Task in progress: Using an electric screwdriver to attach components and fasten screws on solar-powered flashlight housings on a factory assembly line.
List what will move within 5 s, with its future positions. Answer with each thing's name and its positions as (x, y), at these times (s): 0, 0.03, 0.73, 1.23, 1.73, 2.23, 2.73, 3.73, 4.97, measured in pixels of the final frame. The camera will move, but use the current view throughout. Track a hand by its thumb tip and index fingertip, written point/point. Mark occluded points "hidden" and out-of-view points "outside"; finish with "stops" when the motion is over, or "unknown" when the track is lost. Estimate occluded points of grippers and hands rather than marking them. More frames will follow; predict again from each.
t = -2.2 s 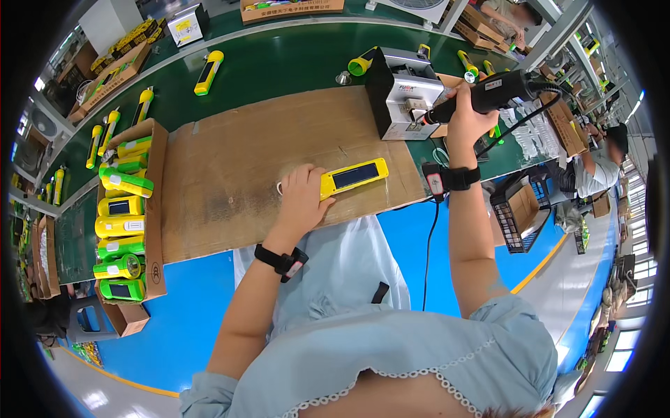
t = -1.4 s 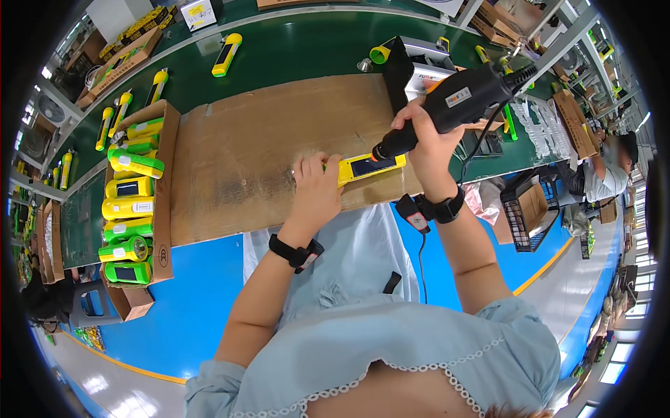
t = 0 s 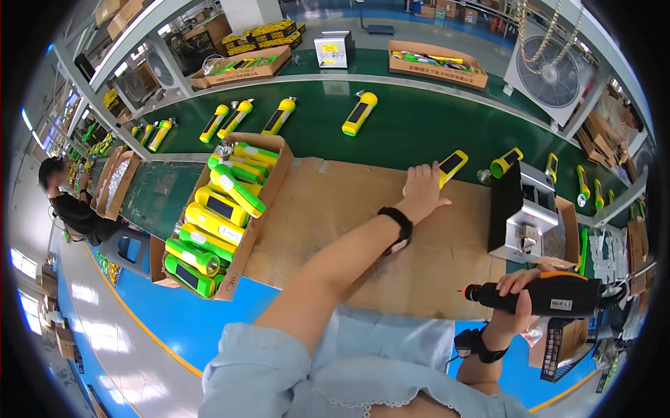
black electric screwdriver: (539, 296) (534, 287) (508, 260) (512, 256) (593, 259) (574, 210) (553, 294) (529, 277) (555, 268)
yellow and green solar flashlight: (442, 175) (445, 165) (434, 119) stops
yellow and green solar flashlight: (359, 113) (359, 113) (352, 116) (331, 120) (373, 239) (398, 273) (443, 297) stops
yellow and green solar flashlight: (278, 117) (278, 117) (278, 117) (310, 115) (355, 230) (349, 243) stops
left hand: (447, 199)/(435, 163) (449, 190)/(434, 153) (345, 134)/(326, 127) (328, 136)/(309, 129) (357, 264)/(337, 247) (376, 306)/(391, 270) (447, 297)/(446, 276) stops
right hand: (523, 291)/(544, 258) (519, 284)/(539, 253) (482, 258)/(506, 233) (491, 244)/(513, 229) (581, 237)/(596, 231) (559, 210)/(566, 198) (527, 290)/(544, 265) (497, 276)/(510, 260) (532, 260)/(547, 238)

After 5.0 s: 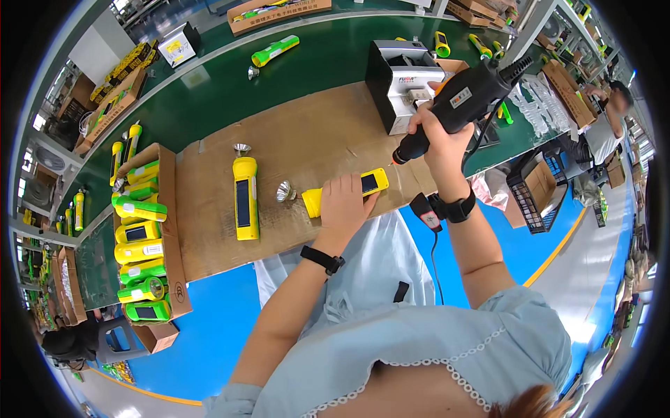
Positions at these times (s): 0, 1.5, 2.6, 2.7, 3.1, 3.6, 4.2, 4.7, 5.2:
black electric screwdriver: (455, 107) (487, 95) (407, 139) (398, 142) (373, 147) (373, 143) (472, 68) (472, 97) (462, 58)
yellow and green solar flashlight: (345, 191) (346, 186) (322, 195) (321, 194) (322, 195) (326, 195) (341, 188) stops
left hand: (374, 193)/(357, 176) (369, 193)/(353, 165) (337, 203)/(326, 182) (337, 202)/(327, 182) (339, 202)/(328, 182) (338, 201)/(327, 181) (331, 212)/(324, 185) (331, 212)/(324, 184) (336, 209)/(323, 185)
right hand: (423, 111)/(428, 84) (455, 86)/(473, 67) (366, 149)/(373, 109) (357, 154)/(365, 114) (337, 162)/(342, 132) (338, 159)/(344, 128) (451, 62)/(463, 50) (442, 86)/(457, 67) (437, 58)/(445, 45)

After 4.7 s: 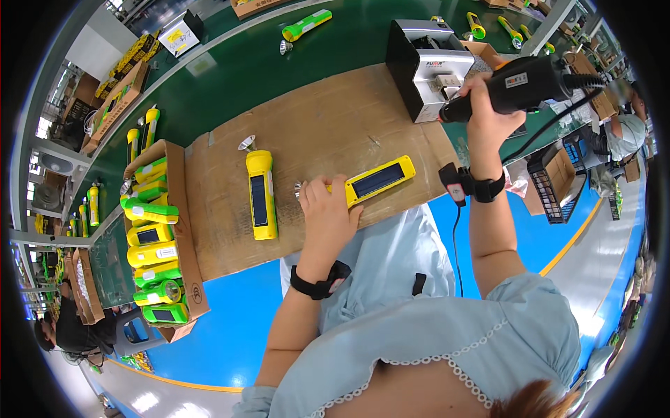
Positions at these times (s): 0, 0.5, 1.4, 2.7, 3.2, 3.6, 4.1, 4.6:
black electric screwdriver: (508, 90) (494, 44) (488, 76) (354, 101) (483, 136) (510, 130) (517, 62) (490, 51)
yellow and green solar flashlight: (366, 185) (363, 185) (357, 190) (346, 187) (354, 163) (327, 40) stops
yellow and green solar flashlight: (262, 194) (262, 194) (262, 194) (262, 194) (262, 194) (262, 194) (319, 211) (359, 185)
left hand: (353, 206)/(344, 178) (357, 203)/(343, 179) (360, 203)/(345, 181) (360, 197)/(340, 175) (352, 187)/(336, 153) (346, 106)/(324, 91) (329, 240)/(311, 201) (358, 198)/(342, 172)
right hand: (477, 76)/(491, 55) (468, 42)/(475, 28) (458, 72)/(463, 48) (326, 135)/(323, 108) (433, 144)/(444, 93) (474, 121)/(492, 96) (493, 52)/(504, 40) (469, 52)/(472, 36)

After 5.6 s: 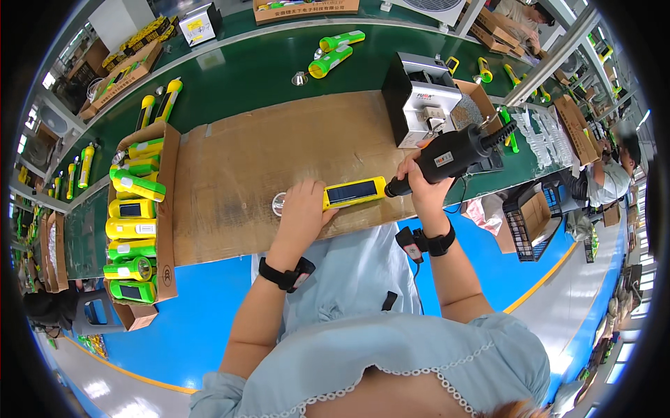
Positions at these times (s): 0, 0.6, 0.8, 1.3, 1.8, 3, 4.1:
black electric screwdriver: (442, 159) (492, 92) (481, 90) (446, 123) (425, 125) (403, 150) (374, 158)
right hand: (407, 165)/(418, 143) (473, 83)/(486, 73) (464, 86)/(472, 72) (414, 130)/(422, 106) (396, 136)/(404, 111) (359, 160)/(370, 125) (335, 174)/(341, 143)

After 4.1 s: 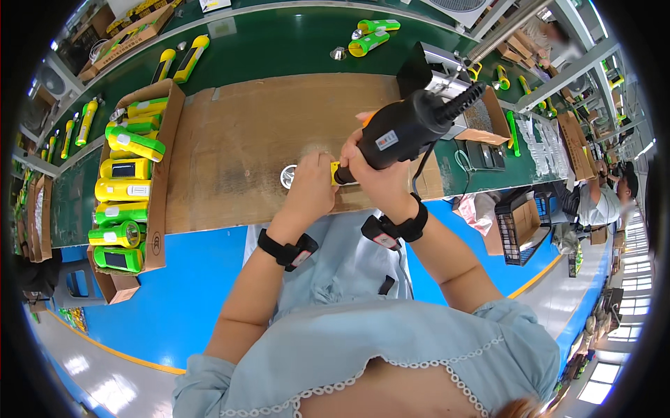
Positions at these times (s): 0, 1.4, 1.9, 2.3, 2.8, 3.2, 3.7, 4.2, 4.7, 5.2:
black electric screwdriver: (394, 136) (499, 81) (428, 110) (399, 104) (422, 125) (421, 132) (418, 134) (424, 133) (365, 103) (460, 102)
yellow and green solar flashlight: (339, 173) (354, 175) (347, 177) (343, 177) (338, 173) (336, 173) (335, 175) (340, 175) (349, 175) (348, 173)
left hand: (337, 186)/(335, 164) (337, 190)/(335, 165) (339, 189)/(334, 162) (340, 191)/(334, 163) (347, 188)/(331, 164) (347, 185)/(330, 165) (349, 183)/(331, 168) (351, 188)/(335, 167) (347, 194)/(334, 169) (334, 188)/(324, 164)
right hand: (352, 148)/(363, 117) (481, 73)/(493, 68) (387, 117)/(400, 86) (363, 117)/(373, 86) (387, 115)/(407, 94) (390, 120)/(412, 101) (386, 122)/(409, 101) (386, 125)/(407, 102) (328, 128)/(341, 111) (424, 90)/(437, 77)

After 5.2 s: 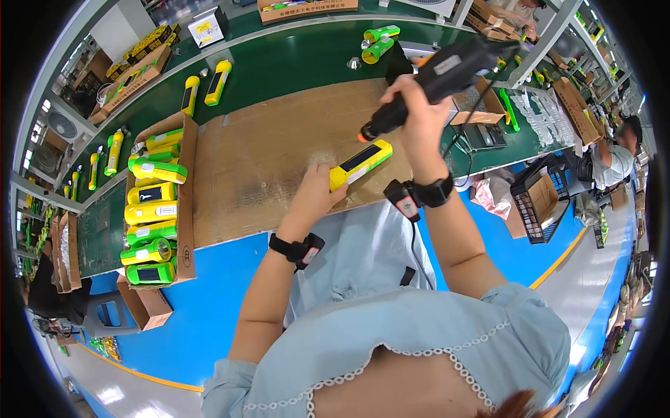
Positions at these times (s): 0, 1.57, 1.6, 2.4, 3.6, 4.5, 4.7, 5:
black electric screwdriver: (431, 86) (450, 130) (446, 126) (499, 103) (495, 97) (469, 140) stops
yellow and green solar flashlight: (351, 169) (329, 63) (332, 60) (351, 56) stops
yellow and green solar flashlight: (218, 83) (218, 83) (218, 83) (295, 122) (359, 162) (356, 164) stops
left hand: (343, 188)/(331, 168) (338, 85)/(321, 73) (339, 81)/(322, 70) (306, 172)/(299, 150) (377, 185)/(360, 166) unknown
right hand: (397, 83)/(408, 69) (420, 122)/(438, 106) (417, 120)/(436, 104) (479, 88)/(499, 82) (470, 86)/(483, 76) (435, 138)/(449, 111) (429, 139)/(442, 114) (436, 133)/(452, 111)

